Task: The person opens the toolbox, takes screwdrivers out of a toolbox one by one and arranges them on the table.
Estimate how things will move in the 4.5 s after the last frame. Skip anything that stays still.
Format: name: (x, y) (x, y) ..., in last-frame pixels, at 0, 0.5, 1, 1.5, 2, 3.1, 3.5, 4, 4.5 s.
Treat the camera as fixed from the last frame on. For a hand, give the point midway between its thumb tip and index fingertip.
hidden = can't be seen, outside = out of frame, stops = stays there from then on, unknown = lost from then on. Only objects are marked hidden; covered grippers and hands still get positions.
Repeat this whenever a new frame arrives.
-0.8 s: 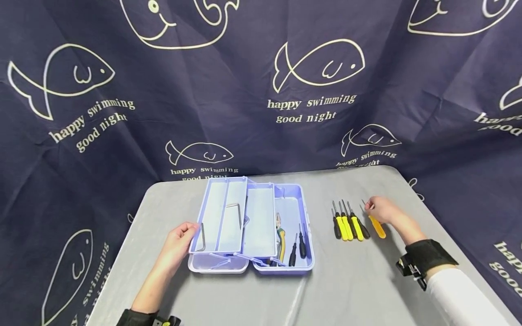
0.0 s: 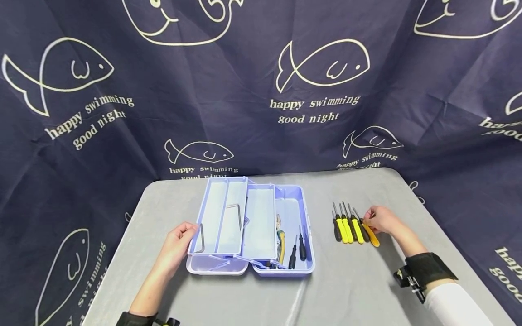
right hand: (366, 224) (367, 226) (367, 225) (366, 224) (335, 211) (288, 249) (289, 258) (288, 257) (289, 247)

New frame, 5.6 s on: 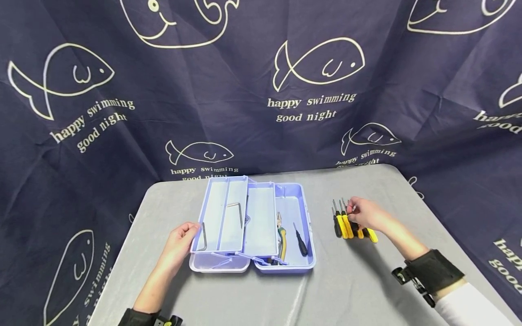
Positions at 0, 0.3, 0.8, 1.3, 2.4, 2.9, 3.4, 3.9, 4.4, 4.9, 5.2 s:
small black screwdriver: (354, 225) (369, 223) (376, 230) stops
small black screwdriver: (301, 244) (301, 244) (301, 244) (301, 244) (301, 244) (301, 244) (301, 244) (296, 247) (298, 250) (295, 243) (304, 228)
right hand: (349, 218) (368, 219) (375, 226) (376, 227) (370, 225) (327, 211) (289, 223) (292, 235) (293, 243) (288, 235) (295, 221)

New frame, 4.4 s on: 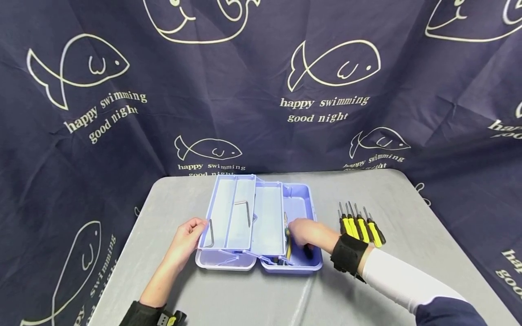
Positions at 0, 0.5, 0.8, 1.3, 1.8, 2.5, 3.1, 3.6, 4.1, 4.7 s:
small black screwdriver: (308, 251) (304, 243) (313, 228) (362, 231) (374, 236) (373, 234) (379, 232) stops
left hand: (204, 228) (204, 227) (203, 227) (203, 230) (203, 231) (195, 228) (201, 245) (203, 243) (201, 241) (194, 226)
right hand: (300, 243) (295, 235) (304, 222) (355, 220) (373, 228) (372, 227) (320, 230) (311, 231) (314, 232) (318, 230)

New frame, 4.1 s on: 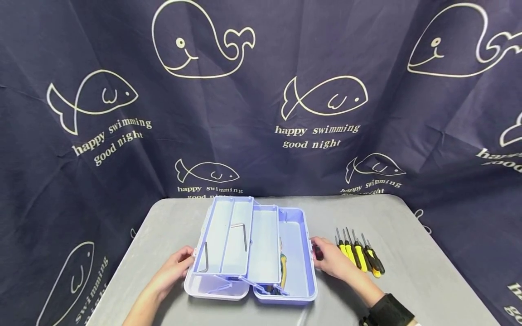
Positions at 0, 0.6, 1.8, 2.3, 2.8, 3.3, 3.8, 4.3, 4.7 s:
lavender toolbox with white lid: (251, 251) (252, 250) (257, 247) (259, 245) (269, 243) (279, 243) (283, 244) (285, 245) (287, 247)
left hand: (194, 261) (188, 246) (204, 247) (208, 240) (220, 234) (240, 233) (256, 233) (267, 237) (276, 240)
right hand: (309, 255) (313, 254) (315, 251) (317, 249) (317, 244) (320, 241) (319, 237) stops

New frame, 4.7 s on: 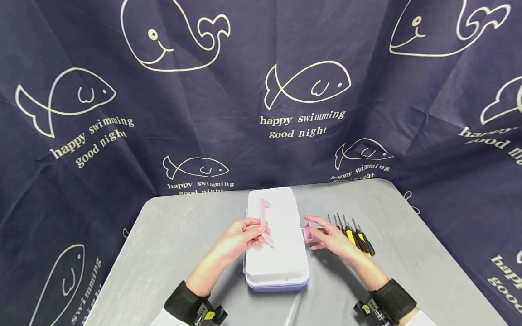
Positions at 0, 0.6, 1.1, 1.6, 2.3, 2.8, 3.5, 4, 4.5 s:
left hand: (265, 232) (270, 233) (280, 233) (286, 245) (283, 248) (284, 247) (277, 245) (238, 260) (249, 285)
right hand: (306, 226) (303, 229) (303, 229) (301, 227) (299, 231) (299, 233) (300, 223) (287, 193) (286, 195)

